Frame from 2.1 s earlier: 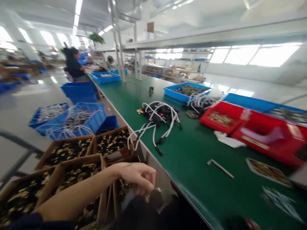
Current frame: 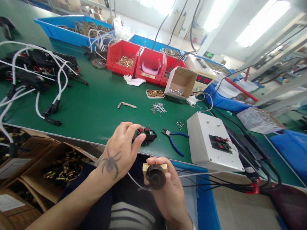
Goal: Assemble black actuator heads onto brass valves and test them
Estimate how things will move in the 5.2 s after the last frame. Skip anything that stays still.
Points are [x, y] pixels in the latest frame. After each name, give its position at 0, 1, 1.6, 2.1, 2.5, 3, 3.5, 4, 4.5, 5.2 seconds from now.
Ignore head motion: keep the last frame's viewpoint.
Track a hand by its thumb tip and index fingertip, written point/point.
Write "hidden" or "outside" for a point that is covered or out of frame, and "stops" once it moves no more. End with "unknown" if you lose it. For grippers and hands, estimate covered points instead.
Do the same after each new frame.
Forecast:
brass valve with black collar: [155, 174] [141, 169] [144, 173] [153, 165] [167, 190] [168, 193] [150, 155] [148, 152] [145, 153] [151, 173]
black actuator head with white cable: [146, 135] [142, 137] [146, 147] [156, 141] [168, 157] [168, 161] [147, 139] [147, 137] [145, 138] [153, 148]
wavy metal retaining pin: hidden hidden hidden hidden hidden hidden hidden hidden [159, 114] [161, 162]
left hand: [143, 133]/[141, 128] [130, 136]/[138, 121] [140, 150]/[147, 129] [153, 169]/[146, 130] [163, 190]/[159, 147] [165, 188]/[163, 154] [150, 160]/[143, 136] [147, 156]/[139, 133] [143, 156]/[137, 133] [149, 170]/[142, 138]
right hand: [168, 172]/[157, 161] [147, 176]/[143, 156] [147, 177]/[146, 157] [159, 162]/[156, 146] [199, 158]/[169, 138] [203, 155]/[176, 148] [179, 114]/[182, 111] [154, 109]/[156, 107] [159, 109]/[157, 112] [164, 158]/[152, 155]

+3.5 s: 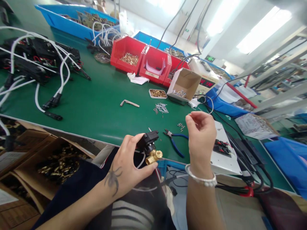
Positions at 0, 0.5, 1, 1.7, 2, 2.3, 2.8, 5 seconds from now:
brass valve with black collar: [153, 156] [151, 153] [148, 154] [158, 175] [160, 184] [160, 185] [158, 182] [158, 157]
black actuator head with white cable: [149, 139] [147, 135] [144, 136] [154, 148] [158, 151] [156, 152] [154, 152] [156, 140]
blue-handled cutting pliers: [174, 139] [174, 139] [174, 139] [174, 139] [174, 139] [174, 139] [174, 139] [249, 133]
wavy metal retaining pin: hidden hidden [163, 114] [168, 164] [168, 175] [157, 168] [151, 167] [159, 145]
left hand: [153, 160]/[147, 136] [149, 156]/[143, 133] [146, 156]/[141, 133] [154, 171]/[149, 139] [158, 177]/[153, 145] [154, 181]/[152, 143] [153, 180]/[153, 143] [157, 159]/[155, 134]
right hand: [184, 116]/[186, 113] [157, 109]/[159, 107] [164, 110]/[161, 112] [171, 160]/[160, 157] [181, 173]/[174, 174] [172, 170]/[162, 166] [166, 164]/[154, 168] [207, 143]/[207, 136]

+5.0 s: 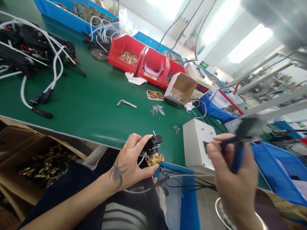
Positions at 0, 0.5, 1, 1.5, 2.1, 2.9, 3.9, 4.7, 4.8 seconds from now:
blue-handled cutting pliers: [241, 139] [176, 154] [265, 152] [171, 153] [167, 145] [227, 143] [235, 154] [170, 155] [215, 152]
left hand: [153, 161]/[153, 137] [153, 161]/[152, 137] [153, 160]/[153, 136] [153, 160]/[153, 136] [154, 163]/[157, 138] [153, 158]/[153, 143] [154, 159]/[152, 149] stops
right hand: [202, 147]/[202, 141] [188, 152]/[183, 148] [203, 145]/[205, 139] [183, 151]/[178, 148] [163, 149]/[162, 145] [190, 151]/[189, 145] [194, 151]/[193, 147] [184, 154]/[177, 152] [194, 150]/[191, 146]

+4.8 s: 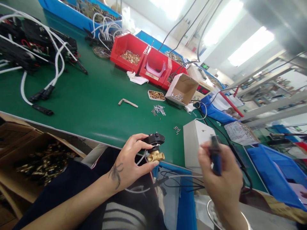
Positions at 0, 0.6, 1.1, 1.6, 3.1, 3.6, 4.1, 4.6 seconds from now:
blue-handled cutting pliers: [215, 153] [183, 151] [194, 156] [187, 152] [186, 154] [196, 154] [175, 153] [195, 151]
left hand: [153, 160]/[151, 149] [154, 159]/[151, 149] [155, 160]/[150, 146] [156, 161]/[154, 137] stops
right hand: [195, 150]/[192, 147] [187, 153]/[182, 149] [188, 154]/[184, 150] [190, 152]/[185, 149] [191, 152]/[184, 149] [192, 152]/[187, 148] [189, 154]/[182, 150] [192, 151]/[186, 146]

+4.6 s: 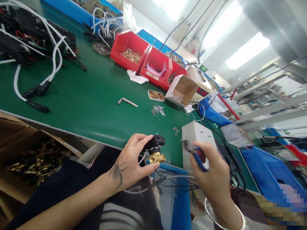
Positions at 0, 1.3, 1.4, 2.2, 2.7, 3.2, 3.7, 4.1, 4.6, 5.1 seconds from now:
blue-handled cutting pliers: [195, 152] [176, 152] [221, 157] [167, 153] [209, 153] [167, 152] [199, 148] [215, 150] [167, 151] [196, 152]
right hand: [192, 152]/[186, 147] [188, 154]/[181, 148] [195, 151]/[190, 145] [186, 154]/[177, 151] [194, 149]/[189, 144] [184, 153]/[176, 150] [192, 149]/[186, 144] [191, 147]/[185, 142] [185, 153]/[175, 149] [186, 151]/[179, 146]

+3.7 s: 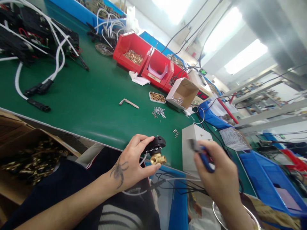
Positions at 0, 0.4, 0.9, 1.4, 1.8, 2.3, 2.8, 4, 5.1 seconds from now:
brass valve with black collar: [158, 159] [159, 158] [158, 158] [158, 158] [158, 158] [160, 166] [164, 177] [152, 154] [152, 156]
black actuator head with white cable: [156, 143] [157, 143] [156, 142] [157, 143] [157, 142] [158, 143] [166, 149] [151, 138] [151, 139]
blue-handled cutting pliers: [201, 152] [217, 155] [169, 154] [198, 156] [168, 155] [169, 155] [169, 155] [169, 155] [165, 155]
wavy metal retaining pin: [155, 150] [156, 150] [156, 150] [156, 150] [156, 152] [156, 155] hidden [150, 146] hidden
left hand: [156, 161]/[155, 138] [156, 161]/[154, 138] [156, 161]/[155, 138] [157, 161]/[156, 138] [156, 161]/[155, 138] [157, 165]/[159, 140] [163, 169]/[166, 156] [151, 156]/[146, 144] [151, 157]/[147, 149]
right hand: [192, 153]/[187, 147] [192, 151]/[187, 146] [186, 156]/[176, 152] [186, 154]/[180, 149] [177, 156]/[170, 150] [167, 152]/[168, 136] [168, 159]/[169, 139] [157, 159]/[164, 141] [179, 157]/[170, 151]

